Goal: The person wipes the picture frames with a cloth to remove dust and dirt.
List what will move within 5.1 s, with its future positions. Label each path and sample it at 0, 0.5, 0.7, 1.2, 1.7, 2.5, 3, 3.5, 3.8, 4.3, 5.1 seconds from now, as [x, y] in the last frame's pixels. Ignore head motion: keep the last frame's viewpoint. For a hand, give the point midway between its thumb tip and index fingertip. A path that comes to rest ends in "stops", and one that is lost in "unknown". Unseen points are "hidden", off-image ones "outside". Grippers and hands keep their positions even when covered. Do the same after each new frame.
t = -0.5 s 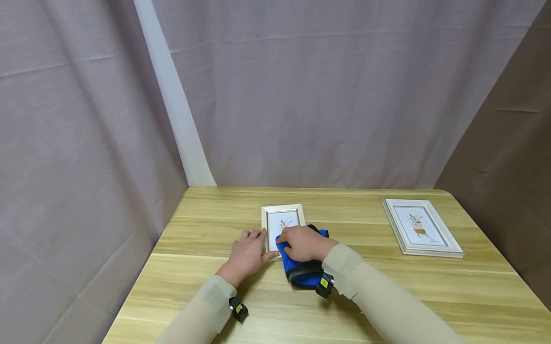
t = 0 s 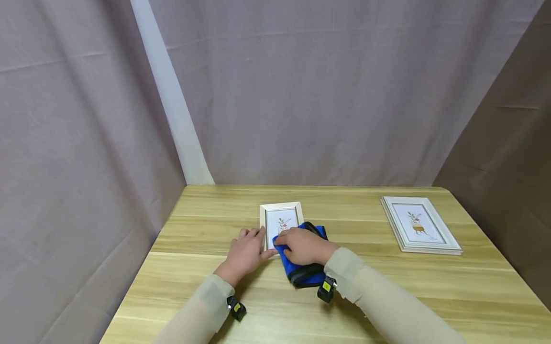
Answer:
blue cloth with black trim: [302, 255] [301, 253] [301, 253] [301, 249] [298, 240] [296, 224] [295, 224] [295, 225] [295, 226] [294, 232] [299, 253]
right hand: [287, 246] [285, 246] [284, 245] [284, 247] [280, 241] [278, 223] [278, 219] [279, 218] [279, 219] [279, 223] [282, 242]

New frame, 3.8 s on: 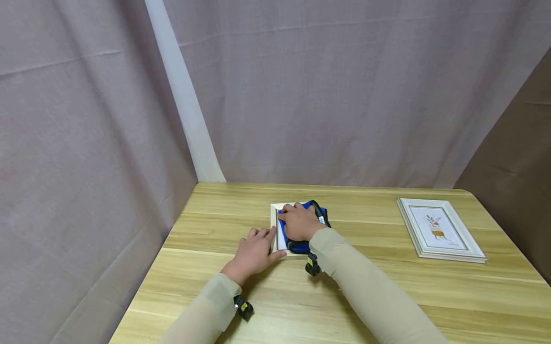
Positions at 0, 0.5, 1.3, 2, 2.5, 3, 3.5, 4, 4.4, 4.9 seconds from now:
blue cloth with black trim: [306, 226] [305, 233] [310, 255] [312, 262] [318, 265] [330, 267] [340, 271] [352, 274] [354, 275] [349, 284]
right hand: [289, 219] [289, 223] [292, 243] [294, 251] [300, 253] [312, 254] [324, 256] [337, 257] [349, 257] [341, 273]

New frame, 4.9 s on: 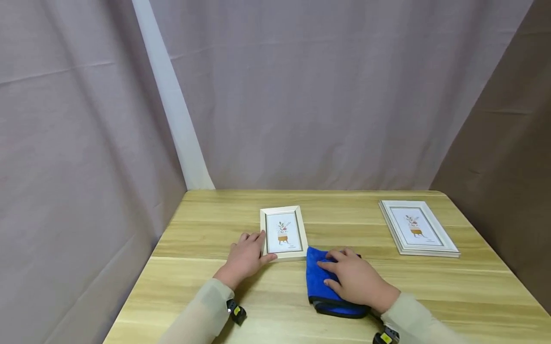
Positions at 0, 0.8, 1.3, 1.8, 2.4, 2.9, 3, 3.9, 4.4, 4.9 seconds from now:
blue cloth with black trim: [337, 283] [285, 304] [282, 305] [284, 303] [285, 302] [285, 302] [286, 303] [249, 278] [249, 275] [248, 273]
left hand: [281, 242] [281, 242] [281, 242] [284, 242] [294, 277] [295, 279] [295, 279] [261, 251] [271, 247] [277, 257]
right hand: [329, 271] [279, 300] [276, 289] [309, 232] stops

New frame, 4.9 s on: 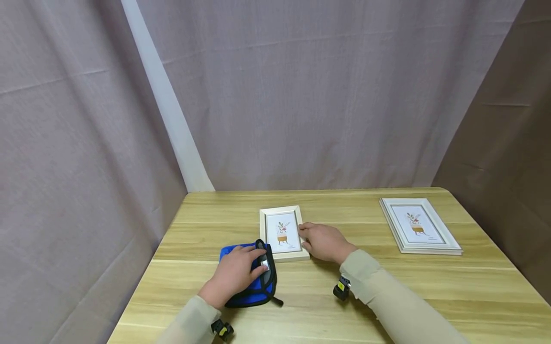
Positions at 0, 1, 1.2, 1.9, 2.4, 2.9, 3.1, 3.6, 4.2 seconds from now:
blue cloth with black trim: [247, 274] [248, 254] [248, 251] [248, 240] [248, 235] [248, 236] [249, 239] [248, 249] [249, 264]
left hand: [276, 258] [274, 238] [274, 234] [272, 225] [272, 220] [273, 219] [273, 222] [273, 233] [275, 246]

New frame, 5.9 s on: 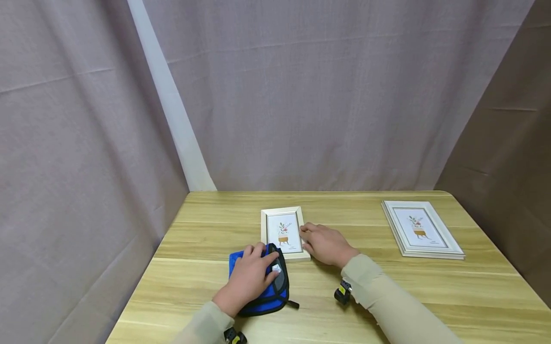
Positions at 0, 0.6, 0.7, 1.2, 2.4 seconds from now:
blue cloth with black trim: [259, 281] [264, 280] [263, 280] [258, 282] [288, 302]
small cream picture frame: [284, 233] [284, 233] [284, 233] [284, 233] [297, 230]
left hand: [289, 262] [294, 261] [292, 262] [284, 263] [320, 293]
right hand: [310, 237] [310, 237] [310, 237] [310, 237] [323, 234]

